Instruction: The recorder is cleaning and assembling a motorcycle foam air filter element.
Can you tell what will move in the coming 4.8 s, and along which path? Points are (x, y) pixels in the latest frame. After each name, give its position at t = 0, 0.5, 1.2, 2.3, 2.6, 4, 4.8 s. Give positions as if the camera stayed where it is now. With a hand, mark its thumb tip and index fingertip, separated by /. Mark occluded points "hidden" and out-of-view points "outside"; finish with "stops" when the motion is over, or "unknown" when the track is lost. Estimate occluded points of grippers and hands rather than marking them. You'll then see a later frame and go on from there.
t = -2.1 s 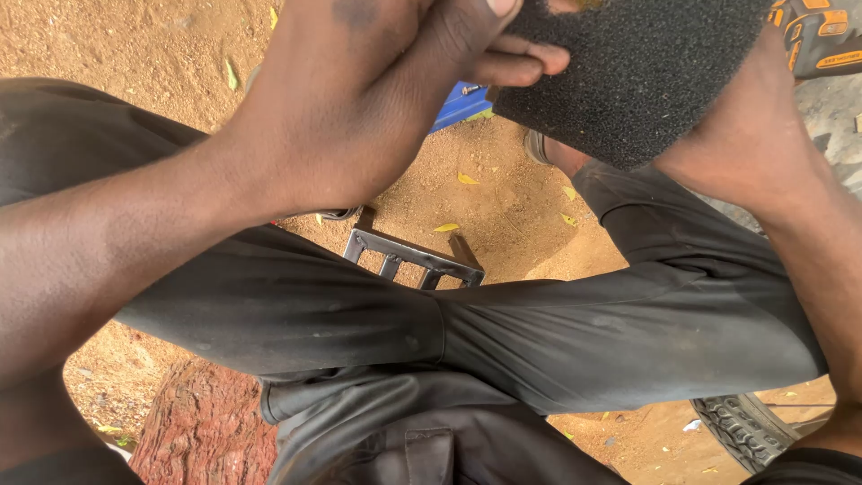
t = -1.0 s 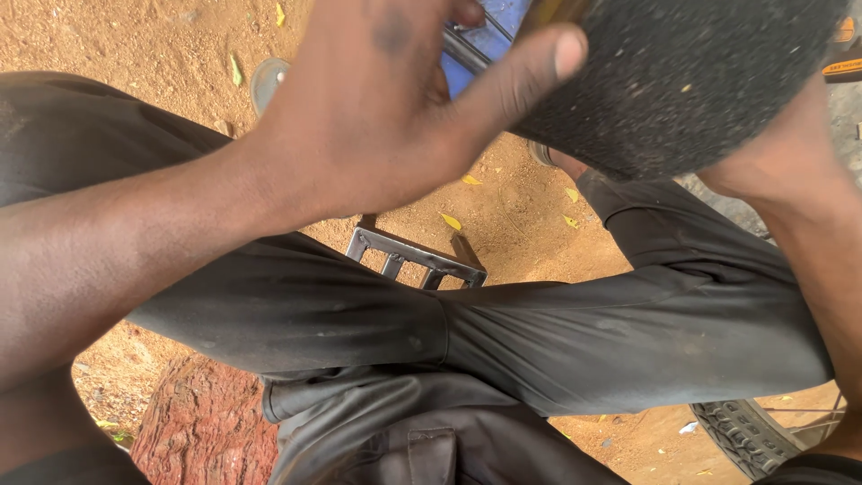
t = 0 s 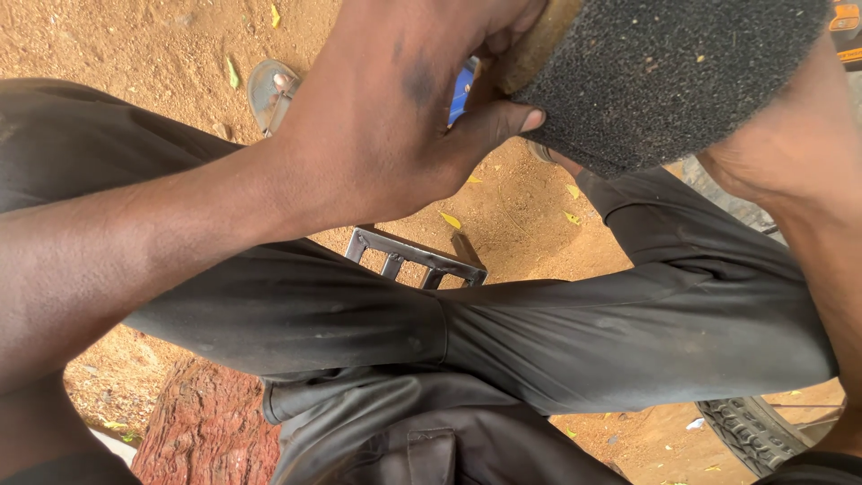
black and yellow foam air filter: (660, 74) (606, 44) (567, 28) (574, 39) (553, 28) (558, 29) outside
left hand: (521, 116)/(489, 74) (498, 84)/(489, 49) (495, 74)/(488, 37) (504, 94)/(478, 37) (482, 64)/(481, 26) outside (539, 117)/outside
right hand: (803, 113)/(805, 85) (700, 48)/(683, 70) (636, 97)/(659, 43) (609, 180)/(611, 127) (582, 283)/(576, 283) (646, 26)/(644, 23) (616, 106)/outside

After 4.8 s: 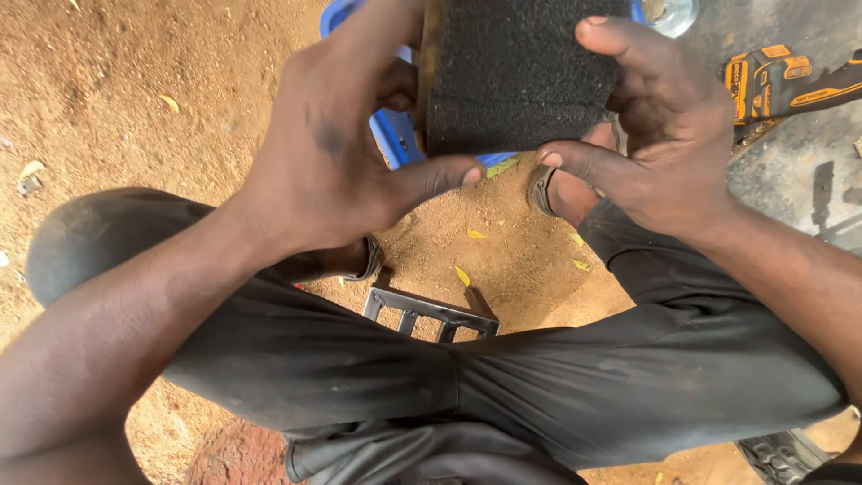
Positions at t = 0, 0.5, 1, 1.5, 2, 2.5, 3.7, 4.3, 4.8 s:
black and yellow foam air filter: (519, 67) (528, 58) (516, 66) (511, 92) (509, 85) (496, 78) (515, 86) (520, 88) (512, 90)
left hand: (471, 176)/(443, 23) (461, 165)/(473, 22) (463, 161)/(470, 74) (475, 148)/(469, 76) (480, 198)/(470, 20) (479, 183)/(475, 39) (484, 195)/(499, 131) stops
right hand: (554, 159)/(599, 36) (556, 156)/(599, 48) (555, 155)/(579, 79) (559, 140)/(570, 81) (557, 132)/(579, 41) (517, 198)/(550, 21) (527, 172)/(533, 140) (519, 202)/(530, 146) (529, 195)/(536, 144)

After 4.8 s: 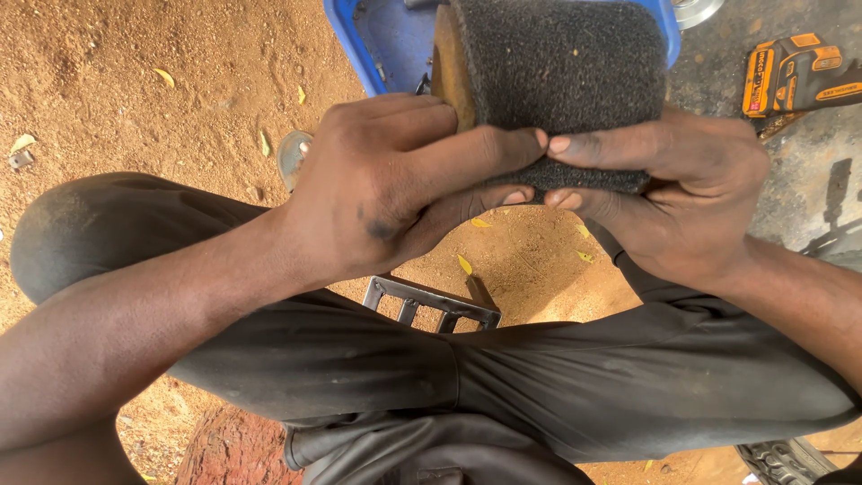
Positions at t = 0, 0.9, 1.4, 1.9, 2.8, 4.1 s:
black and yellow foam air filter: (550, 92) (520, 114) (516, 117) (513, 119) (472, 70) (468, 92)
left hand: (518, 210)/(532, 146) (474, 141)/(526, 91) (440, 158)/(524, 91) (485, 159)/(529, 90) (508, 198)/(529, 67) (480, 163)/(492, 53)
right hand: (559, 203)/(570, 150) (550, 177)/(562, 100) (549, 178)/(559, 103) (549, 179)/(561, 88) (497, 201)/outside (525, 174)/outside

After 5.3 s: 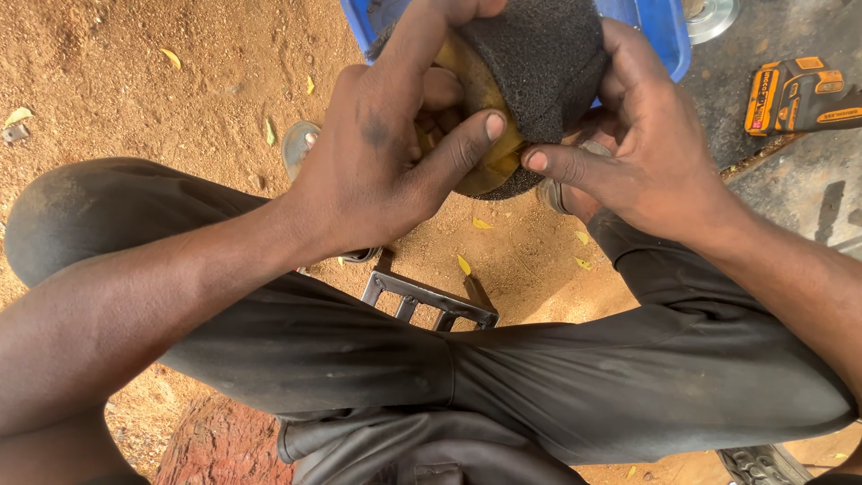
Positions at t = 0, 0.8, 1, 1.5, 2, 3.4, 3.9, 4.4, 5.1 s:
black and yellow foam air filter: (509, 84) (519, 83) (520, 84) (524, 70) (528, 55) (524, 57) (509, 62) (459, 59) (475, 71)
left hand: (498, 116)/outside (498, 163)/(477, 5) (494, 166)/(481, 3) (471, 91)/outside (444, 57)/outside (452, 88)/(463, 43) (437, 82)/(459, 46) (455, 133)/(488, 115) (453, 161)/(500, 156)
right hand: (529, 160)/(564, 25) (530, 150)/(568, 34) (532, 147)/(566, 39) (576, 106)/(580, 17) (569, 112)/(602, 9) (555, 115)/(582, 21) (546, 128)/(568, 43) (532, 155)/(591, 21) (553, 138)/(576, 46)

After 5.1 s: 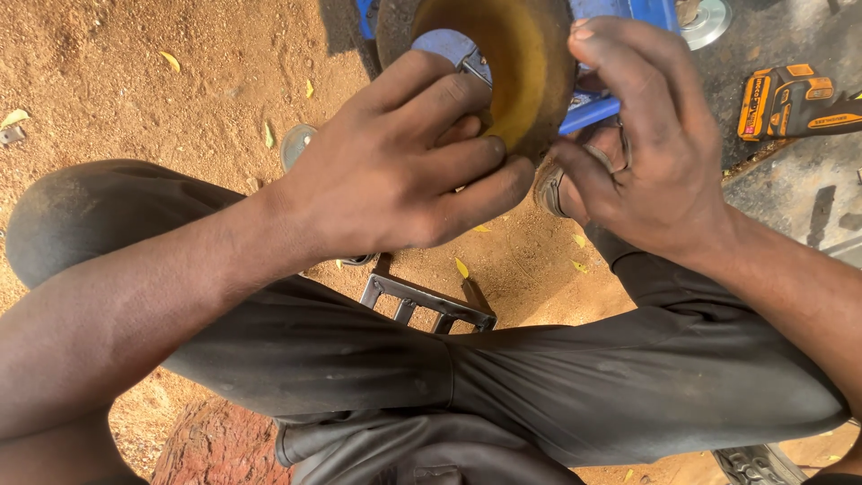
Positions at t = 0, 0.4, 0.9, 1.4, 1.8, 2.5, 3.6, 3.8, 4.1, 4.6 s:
black and yellow foam air filter: (478, 70) (497, 64) (500, 90) (518, 91) (509, 80) (469, 83) (482, 150) (486, 150) (486, 153) (473, 182)
left hand: (456, 160)/(503, 155) (469, 189)/(491, 168) (480, 233)/(522, 209) (474, 105)/(462, 2) (451, 89)/outside (390, 59)/outside (482, 177)/(493, 128) (472, 184)/(487, 133) (485, 187)/(484, 150) (502, 180)/(508, 145)
right hand: (555, 138)/(580, 45) (596, 110)/(618, 14) (585, 107)/(596, 65) (618, 74)/(613, 32) (605, 91)/(606, 38) (533, 154)/(553, 53) (512, 176)/(520, 138) (513, 171)/(516, 151) (515, 170)/(516, 153) (513, 179)/(523, 154)

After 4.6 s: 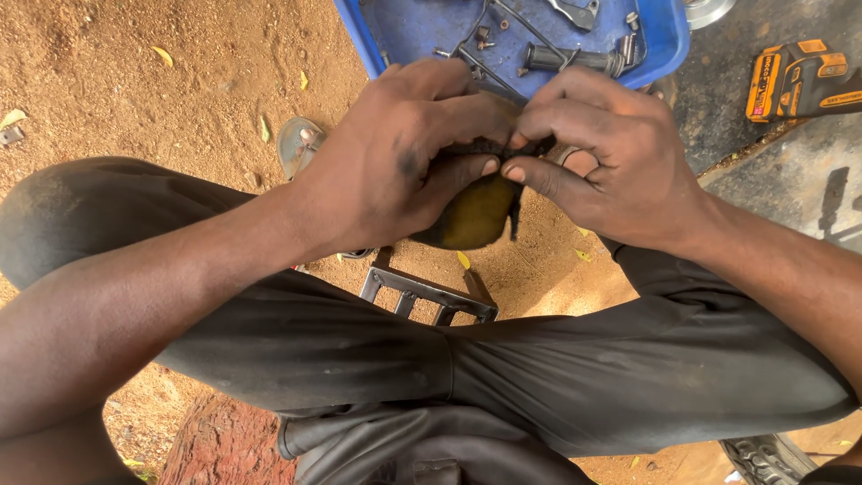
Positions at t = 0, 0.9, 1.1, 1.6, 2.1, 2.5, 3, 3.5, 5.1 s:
black and yellow foam air filter: (469, 175) (488, 204) (481, 193) (494, 158) (493, 163) (489, 177) (499, 213) (486, 193) (515, 87)
left hand: (498, 172)/(503, 136) (522, 142)/(507, 133) (506, 145)/(491, 132) (492, 174)/(484, 145) (489, 176)/(483, 150) (503, 173)/(487, 150) (520, 158)/(488, 152) (509, 144)/(488, 133) (481, 174)/outside
right hand: (510, 172)/(520, 146) (538, 145)/(542, 134) (528, 160)/(536, 131) (509, 170)/(515, 141) (509, 179)/(519, 151) (514, 167)/(527, 154) (524, 159)/(542, 143) (526, 148)/(526, 125) (528, 137)/(556, 38)

